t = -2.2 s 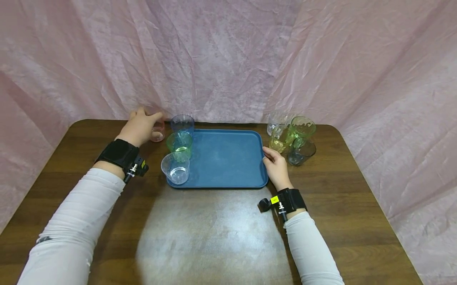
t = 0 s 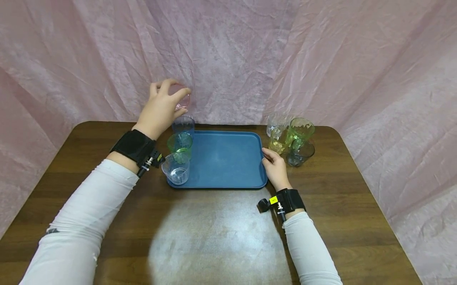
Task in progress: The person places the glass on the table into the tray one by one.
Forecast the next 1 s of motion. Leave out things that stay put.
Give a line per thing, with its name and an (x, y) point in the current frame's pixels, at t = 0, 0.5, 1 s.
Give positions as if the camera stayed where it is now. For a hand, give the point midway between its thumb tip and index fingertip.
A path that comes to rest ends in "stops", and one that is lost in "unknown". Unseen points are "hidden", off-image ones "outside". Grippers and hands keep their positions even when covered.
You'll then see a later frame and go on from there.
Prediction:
pink glass: (179, 99) (199, 111) (205, 124)
left hand: (187, 102) (205, 115) (212, 130)

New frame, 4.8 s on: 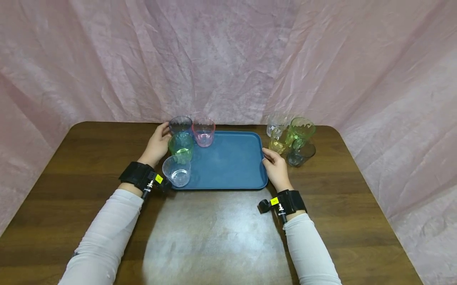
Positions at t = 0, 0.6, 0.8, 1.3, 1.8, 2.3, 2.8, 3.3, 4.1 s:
dark gray glass: (301, 154) (301, 154) (301, 154) (301, 154) (301, 154) (301, 154) (300, 155) (300, 154) (303, 140)
left hand: (167, 128) (173, 138) stops
right hand: (261, 152) (261, 153) (261, 153) (261, 155) (263, 150) (303, 133) (300, 145) (299, 146) (301, 133)

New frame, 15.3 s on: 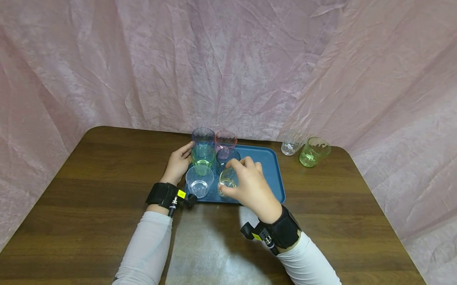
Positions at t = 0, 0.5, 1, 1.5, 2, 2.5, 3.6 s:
right hand: (220, 178) (217, 179) (217, 177) (216, 176) (217, 175) (218, 175) (283, 142)

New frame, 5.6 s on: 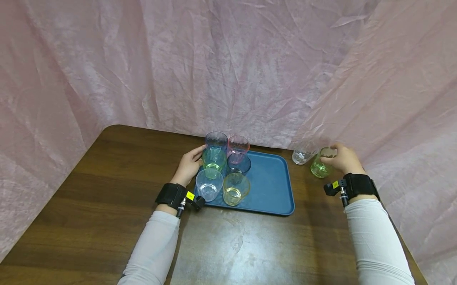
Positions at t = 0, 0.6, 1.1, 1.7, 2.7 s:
light green glass: (325, 162) (324, 162) (325, 163) (330, 164) (304, 144)
right hand: (323, 153) (322, 154) (322, 155) (326, 155) (299, 138)

